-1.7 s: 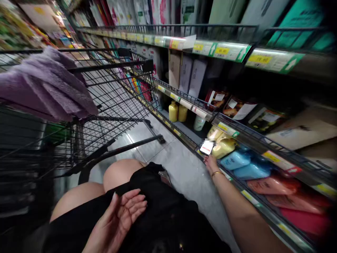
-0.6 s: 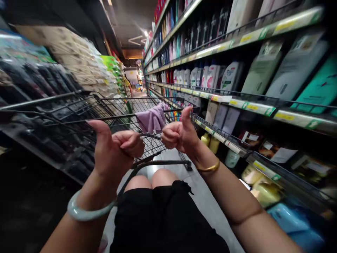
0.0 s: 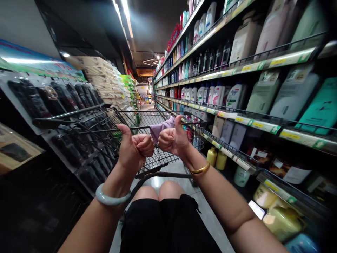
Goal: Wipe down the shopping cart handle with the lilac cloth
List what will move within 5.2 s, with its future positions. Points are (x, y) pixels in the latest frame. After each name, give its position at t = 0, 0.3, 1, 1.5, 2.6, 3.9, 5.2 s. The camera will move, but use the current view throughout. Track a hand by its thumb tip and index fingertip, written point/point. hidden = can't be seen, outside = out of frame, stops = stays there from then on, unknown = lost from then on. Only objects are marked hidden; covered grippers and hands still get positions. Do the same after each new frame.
lilac cloth: (161, 130) (158, 131) (151, 132) (161, 131) (132, 127) (125, 157) (136, 151)
black wire shopping cart: (147, 139) (147, 139) (144, 139) (142, 140) (133, 141) (131, 142) (136, 141)
left hand: (121, 123)/(139, 149) (136, 125)/(138, 140) (142, 127)/(140, 132) (143, 125)/(138, 131) (118, 129)/(114, 134) (117, 129)/(116, 134) (116, 128)/(113, 134)
right hand: (182, 115)/(172, 139) (148, 132)/(156, 123) (149, 135)/(146, 129) (158, 131)/(155, 126) (121, 142)/(117, 141) (123, 161)/(118, 160) (137, 156)/(135, 151)

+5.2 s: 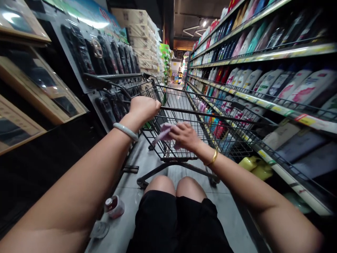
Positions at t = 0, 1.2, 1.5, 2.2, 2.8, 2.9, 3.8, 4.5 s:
lilac cloth: (166, 134) (179, 136) (185, 123) (181, 137) (188, 153) (186, 149) (193, 134) (190, 141)
black wire shopping cart: (171, 123) (176, 123) (175, 122) (179, 121) (183, 123) stops
left hand: (157, 103)/(150, 109) (179, 103)/(170, 110) (180, 103)/(171, 110) (179, 102)/(170, 108) (175, 102)/(167, 109) (175, 102)/(166, 109) (185, 106)/(180, 113) (197, 110)/(193, 119)
right hand: (171, 141)/(169, 135) (183, 138)/(184, 136) (187, 125)/(188, 122) (184, 143)/(183, 141) (188, 156)/(187, 156) (189, 152)/(186, 151) (194, 136)/(192, 134) (196, 146)/(194, 146)

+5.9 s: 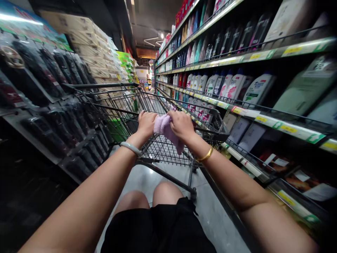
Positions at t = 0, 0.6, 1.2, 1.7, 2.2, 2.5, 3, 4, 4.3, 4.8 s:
lilac cloth: (166, 129) (170, 130) (166, 133) (160, 131) (168, 137) (172, 153) (169, 154) (179, 149) (185, 143) (186, 148)
black wire shopping cart: (153, 125) (150, 125) (149, 125) (147, 126) (146, 124) (148, 125) (149, 123) (152, 121) (153, 117) (158, 121)
left hand: (157, 118)/(158, 122) (157, 116)/(157, 123) (157, 117)/(157, 123) (156, 119)/(157, 123) (156, 117)/(156, 123) (155, 117)/(154, 123) (152, 116)/(151, 122) (186, 121)/(180, 130) (185, 123)/(178, 130) (182, 121)/(176, 130)
right hand: (171, 117)/(167, 115) (168, 116)/(166, 113) (162, 132)/(163, 129) (165, 120)/(159, 116) (170, 143)/(164, 140) (174, 157)/(171, 157) (172, 159)/(169, 157) (183, 152)/(181, 152) (185, 149)/(182, 147) (186, 158)/(186, 157)

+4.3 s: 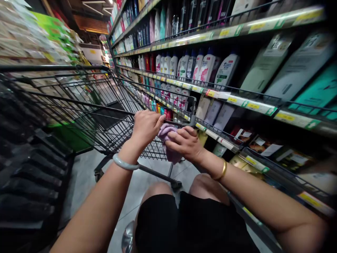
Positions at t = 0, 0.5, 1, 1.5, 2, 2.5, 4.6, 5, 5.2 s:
lilac cloth: (169, 139) (171, 144) (180, 141) (186, 141) (183, 144) (191, 143) (183, 140) (177, 144) (185, 146)
black wire shopping cart: (120, 115) (129, 120) (129, 120) (150, 120) (161, 121) (165, 120) (162, 118) stops
left hand: (166, 116)/(159, 126) (161, 115)/(155, 127) (162, 120)/(162, 125) (186, 126)/(178, 136) (181, 128)/(174, 142) (180, 139)/(173, 156) (163, 144)/(155, 159) (162, 134)/(157, 133) (179, 133)/(166, 128)
right hand: (170, 146)/(166, 145) (173, 155)/(173, 153) (190, 133)/(186, 130) (189, 139)/(190, 134) (186, 142)/(191, 136) (194, 138)/(197, 134) (184, 140)/(189, 132) (181, 143)/(185, 134) (190, 142)/(193, 135)

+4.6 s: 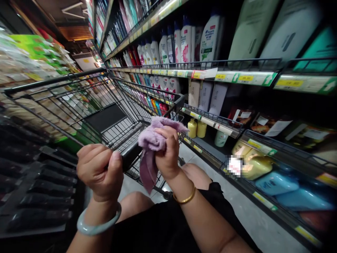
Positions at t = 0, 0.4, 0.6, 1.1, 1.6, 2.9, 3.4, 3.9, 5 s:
lilac cloth: (154, 141) (153, 144) (170, 142) (173, 140) (163, 144) (147, 166) (150, 163) (160, 148) (153, 117)
black wire shopping cart: (116, 121) (120, 121) (122, 123) (123, 121) (123, 119) (121, 121) (121, 121) (119, 122) (110, 130)
left hand: (118, 152)/(115, 170) (120, 140)/(120, 138) (144, 134)/(135, 130) (141, 133)/(128, 144) (138, 130)/(125, 140) (125, 131)/(110, 139) (117, 132)/(103, 140) (109, 134)/(94, 142) (72, 151)/(77, 152)
right hand: (158, 140)/(160, 130) (160, 142)/(161, 131) (175, 137)/(177, 129) (173, 142)/(176, 134) (162, 149)/(165, 141) (151, 164)/(148, 159) (157, 155)/(158, 148) (163, 147)/(166, 138) (153, 119)/(149, 113)

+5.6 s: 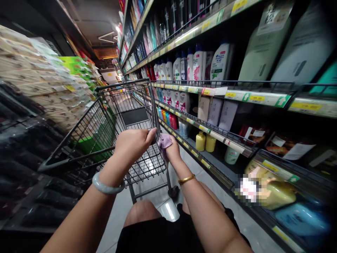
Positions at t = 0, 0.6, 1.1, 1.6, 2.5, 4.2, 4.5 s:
lilac cloth: (165, 143) (149, 135) (154, 140) (157, 142) hidden hidden (135, 154)
black wire shopping cart: (122, 137) (117, 141) (114, 144) (114, 143) (115, 143) (117, 139) (119, 139)
left hand: (157, 129)/(146, 142) (144, 143)/(129, 155) (140, 147)/(123, 160) (136, 152)/(118, 165) (127, 154)/(111, 167) (133, 140)/(121, 146) (129, 140)/(119, 145)
right hand: (161, 139)/(162, 133) (151, 141)/(151, 133) (152, 142)/(155, 135) (152, 140)/(154, 134) unknown

